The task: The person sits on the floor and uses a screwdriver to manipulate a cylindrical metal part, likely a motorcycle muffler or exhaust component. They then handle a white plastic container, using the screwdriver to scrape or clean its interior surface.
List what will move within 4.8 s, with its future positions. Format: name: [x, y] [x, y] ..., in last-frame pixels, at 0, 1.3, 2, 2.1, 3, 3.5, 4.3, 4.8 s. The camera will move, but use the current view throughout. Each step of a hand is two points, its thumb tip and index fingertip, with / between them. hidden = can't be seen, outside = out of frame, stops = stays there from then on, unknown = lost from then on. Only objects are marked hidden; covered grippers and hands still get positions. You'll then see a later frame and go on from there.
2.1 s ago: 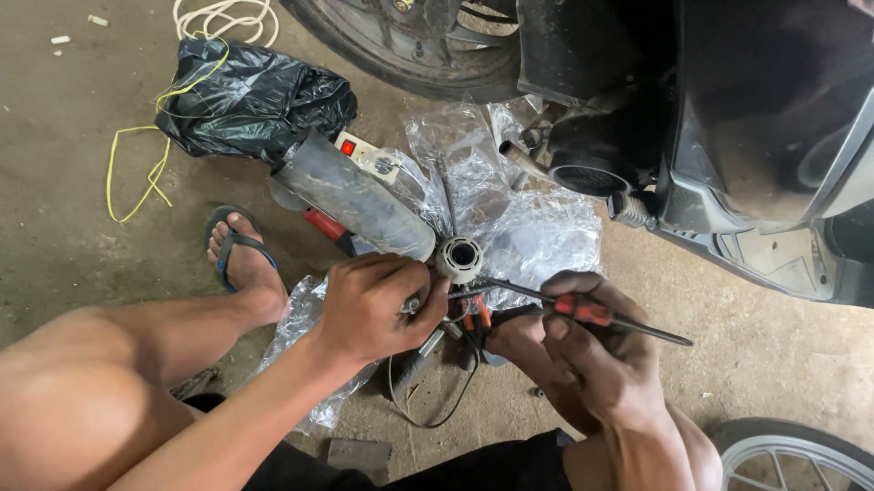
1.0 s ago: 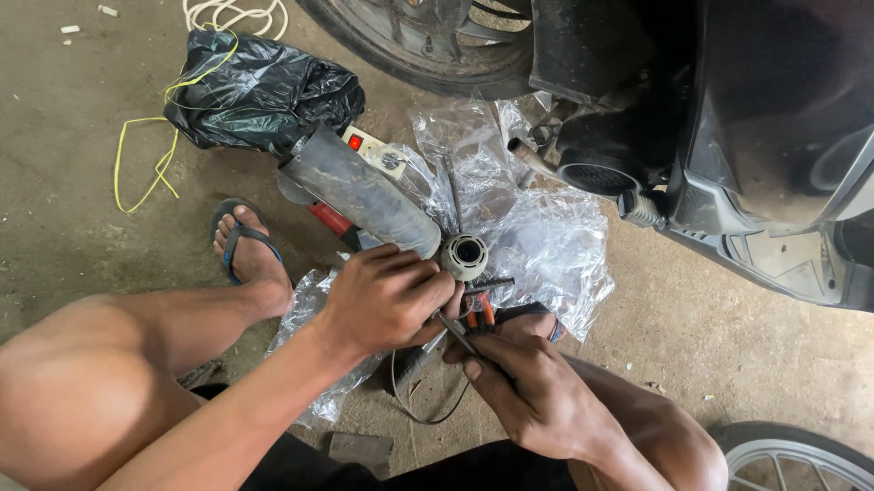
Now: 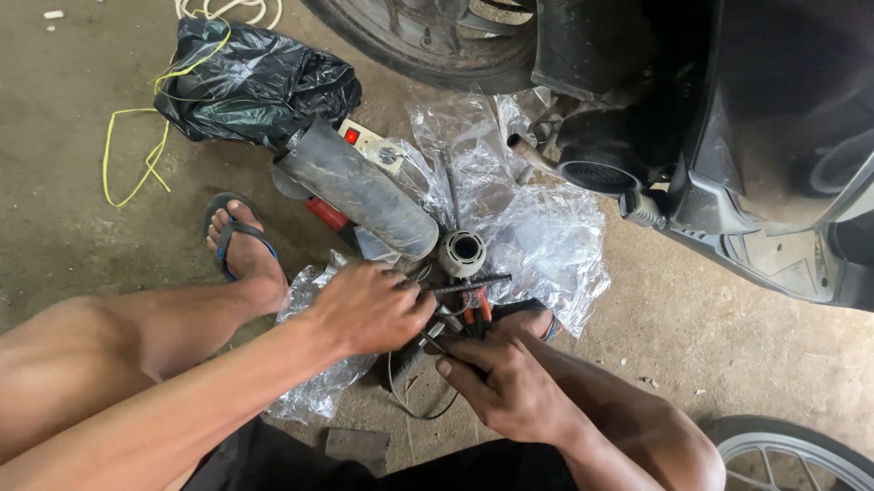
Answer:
red-handled screwdriver: [453, 355] hidden [482, 371] [482, 372] [485, 318] [477, 309] [467, 287] [471, 294]
small sealant tube: hidden hidden [402, 299] [405, 303] [435, 335] [431, 325] [425, 311] [425, 317]
left hand: [416, 294]/[402, 302] [432, 288]/[416, 292] [424, 268]/[402, 285] [429, 273]/[410, 288] [478, 344]/[481, 337] [468, 329]/[469, 321] [456, 308]/[442, 300] [459, 314]/[447, 309]
right hand: [445, 369]/[441, 367] [440, 354]/[440, 334] [463, 383]/[459, 367] [463, 382]/[457, 364] [506, 319]/[502, 292] [528, 312]/[519, 277] [550, 311]/[538, 276] [536, 302]/[524, 264]

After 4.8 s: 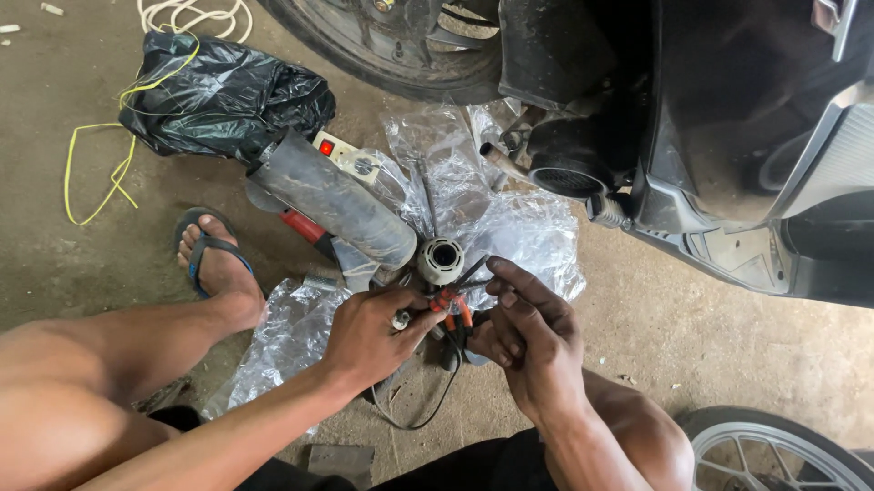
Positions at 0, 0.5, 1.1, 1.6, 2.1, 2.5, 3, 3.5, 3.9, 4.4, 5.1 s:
small sealant tube: [400, 321] [404, 320] [404, 321] [407, 313] [404, 264] [431, 272] [439, 299] [433, 299] [434, 303] [432, 305] [428, 296]
left hand: [435, 317]/[423, 312] [431, 312]/[416, 304] [429, 312]/[415, 301] [440, 310]/[433, 302] [410, 272]/[411, 247] [433, 289]/[429, 258] [444, 323]/[443, 300] [439, 319]/[432, 301] [433, 321]/[431, 305] [435, 323]/[430, 307] [431, 309]/[424, 303]
right hand: [508, 301]/[495, 264] [509, 300]/[496, 270] [516, 303]/[503, 271] [471, 286]/[502, 236] [408, 318]/[423, 288] [446, 293]/[456, 228] [451, 322]/[478, 271] [467, 321]/[466, 271] [452, 324]/[449, 293] [451, 329]/[446, 295] [456, 318]/[442, 298]

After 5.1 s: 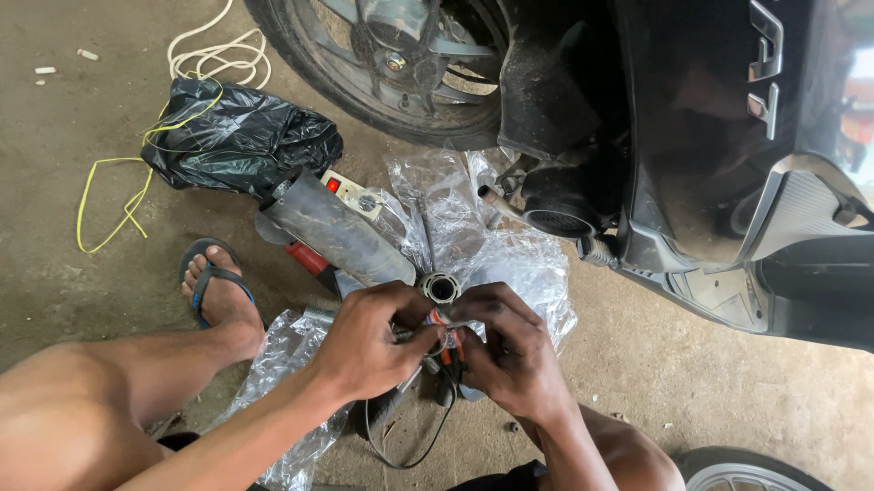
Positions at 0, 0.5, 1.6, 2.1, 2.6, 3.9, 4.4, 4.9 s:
small sealant tube: [437, 321] [379, 251] hidden hidden hidden hidden hidden hidden
off-white cup-shaped muffler end cap: [440, 291] [438, 291] [439, 275] [458, 316] [421, 313] [418, 308] [416, 303] [419, 301]
left hand: [439, 333]/[432, 327] [383, 264]/[384, 256] [394, 344]/[382, 300] [471, 422]/[418, 249] [370, 307]/[413, 277] [383, 305]/[402, 275] [394, 308]/[391, 268] [405, 318]/[392, 263]
right hand: [463, 342]/[450, 322] [438, 299]/[463, 260] [453, 287]/[461, 251] [513, 320]/[457, 311] [504, 368]/[525, 307] [481, 370]/[486, 305] [484, 362]/[487, 292] [491, 370]/[487, 292]

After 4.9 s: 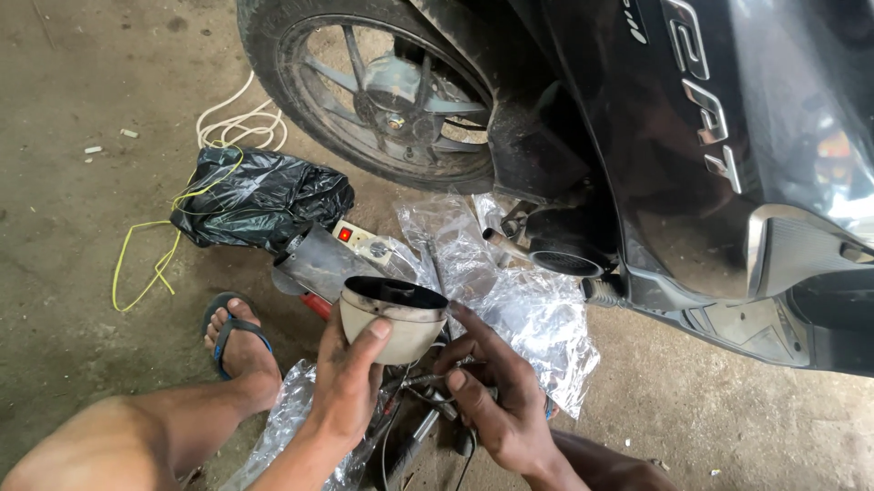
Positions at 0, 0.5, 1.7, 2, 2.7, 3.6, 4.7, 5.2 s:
left hand: [380, 335]/[378, 289] [392, 335]/[372, 283] [403, 341]/[357, 279] [406, 342]/[350, 279] [413, 341]/[349, 278] [389, 337]/[365, 282] [423, 346]/[340, 280] [429, 335]/[338, 274]
right hand: [451, 376]/[452, 308] [440, 380]/[453, 304] [461, 356]/[453, 301] [457, 363]/[449, 304] [458, 368]/[451, 304] [462, 357]/[452, 299] [444, 373]/[446, 306] [417, 395]/[445, 309]

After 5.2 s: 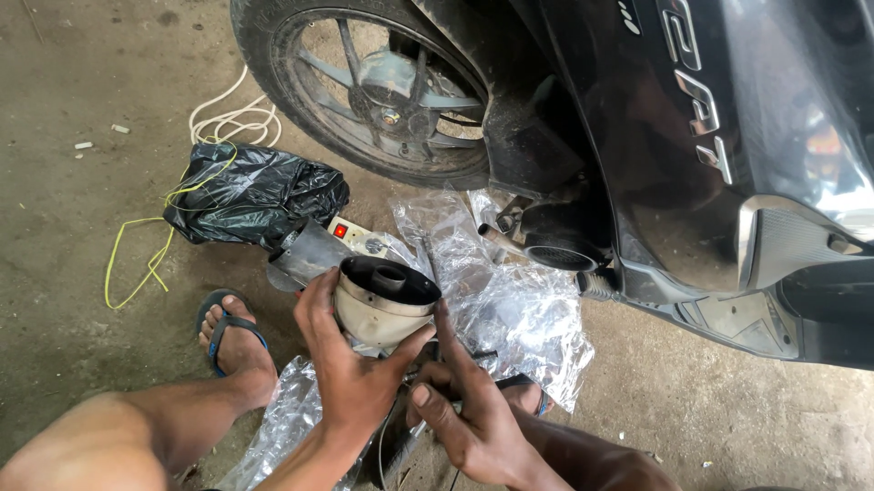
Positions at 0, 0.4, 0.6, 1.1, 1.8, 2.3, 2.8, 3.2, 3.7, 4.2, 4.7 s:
off-white cup-shaped muffler end cap: [386, 300] [385, 296] [392, 304] [392, 305] [397, 303] [400, 302] [399, 302] [398, 301] [406, 314] [417, 322] [420, 326]
left hand: [426, 331]/[333, 271] [418, 329]/[330, 269] [412, 330]/[357, 269] [363, 312]/[386, 284] [387, 326]/[383, 277] [409, 335]/[370, 264] [422, 342]/[354, 265] [426, 343]/[344, 269] [432, 348]/[365, 268] [437, 363]/[394, 277] [437, 369]/[404, 279]
right hand: [415, 392]/[442, 304] [416, 397]/[428, 308] [447, 351]/[465, 284] [450, 353]/[470, 286] [442, 364]/[459, 292] [436, 372]/[461, 292] [438, 379]/[460, 297] [427, 391]/[455, 305] [467, 375]/[461, 312] [471, 370]/[447, 324] [499, 354]/[484, 304]

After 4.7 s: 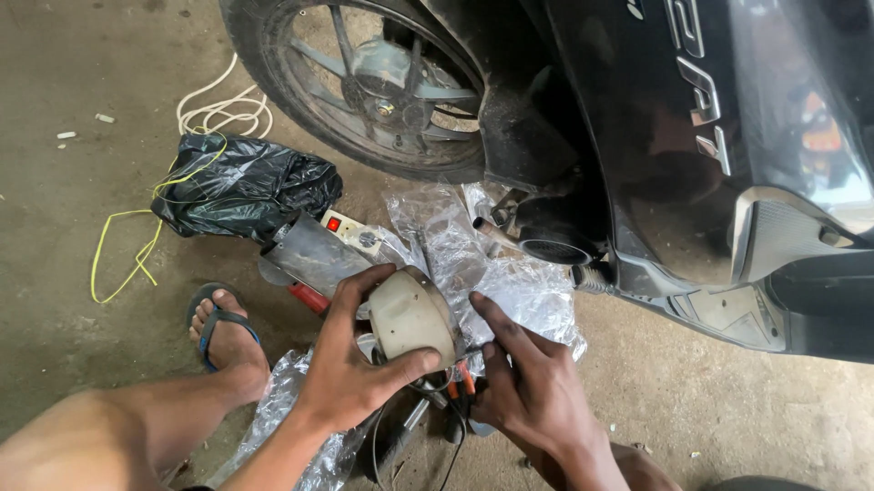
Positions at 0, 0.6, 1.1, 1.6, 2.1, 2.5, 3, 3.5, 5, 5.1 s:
off-white cup-shaped muffler end cap: [412, 321] [419, 336] [429, 357] [422, 349] [410, 343] [410, 344] [421, 365] [413, 353] [378, 333] [385, 346]
left hand: [430, 364]/[397, 273] [428, 374]/[409, 284] [435, 398]/[431, 298] [424, 366]/[423, 294] [403, 337]/[413, 298] [401, 332]/[419, 307] [418, 362]/[434, 317] [402, 337]/[426, 312] [353, 321]/[382, 266] [378, 351]/[395, 280]
right hand: [492, 349]/[478, 299] [493, 365]/[456, 313] [496, 374]/[459, 313] [490, 377]/[458, 327] [482, 383]/[446, 346] [484, 382]/[447, 345] [492, 369]/[460, 319] [474, 377]/[452, 327] [468, 375]/[462, 315] [468, 375]/[462, 315]

